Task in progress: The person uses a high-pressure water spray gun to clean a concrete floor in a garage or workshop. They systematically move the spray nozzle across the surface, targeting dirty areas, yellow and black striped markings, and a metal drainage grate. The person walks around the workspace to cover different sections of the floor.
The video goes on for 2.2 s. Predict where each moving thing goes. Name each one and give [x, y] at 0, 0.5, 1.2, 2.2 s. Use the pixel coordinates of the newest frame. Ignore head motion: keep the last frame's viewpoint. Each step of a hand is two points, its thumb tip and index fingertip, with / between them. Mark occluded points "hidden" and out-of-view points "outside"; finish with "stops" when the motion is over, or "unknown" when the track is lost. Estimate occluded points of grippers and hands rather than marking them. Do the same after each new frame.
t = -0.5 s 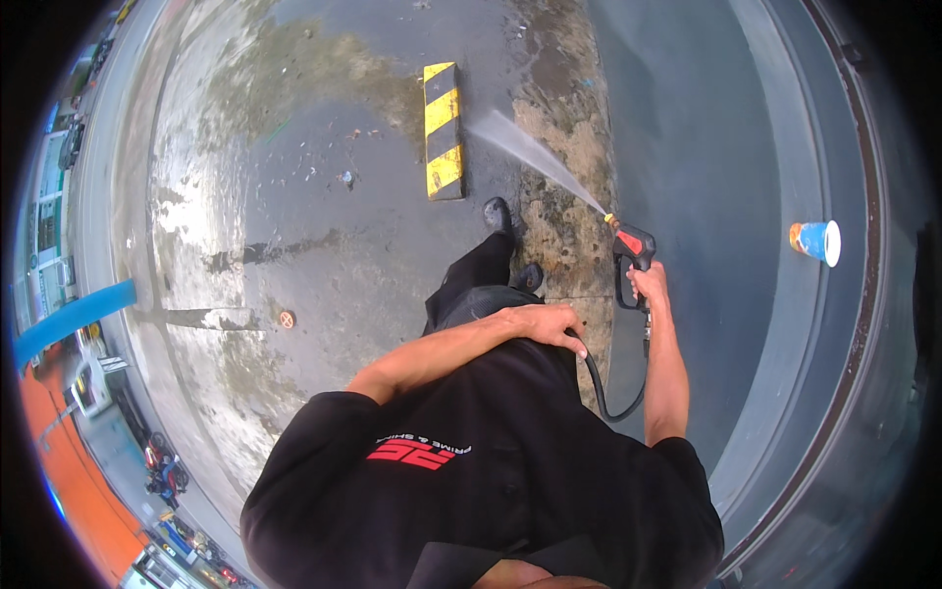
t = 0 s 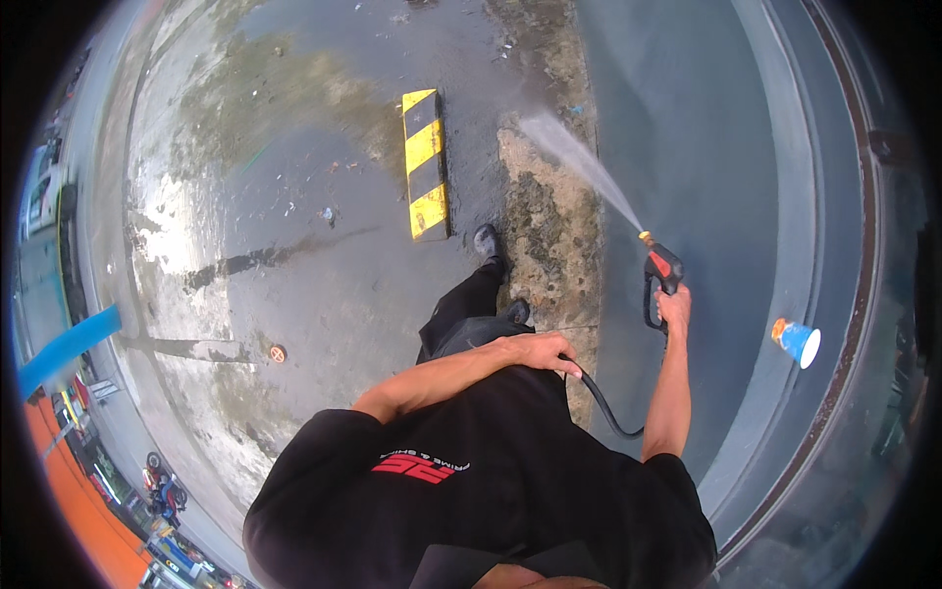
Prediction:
red and black spray gun: [661, 271] [665, 236] [668, 174] [644, 150]
black pressure hose: [603, 406] [614, 359] [635, 342] [657, 352]
left hand: [579, 376]/[567, 368] [585, 327]/[575, 323] [600, 317]/[588, 313] [621, 343]/[614, 339]
right hand: [657, 291]/[660, 288] [670, 254]/[673, 251] [669, 197]/[672, 191] [651, 173]/[652, 168]

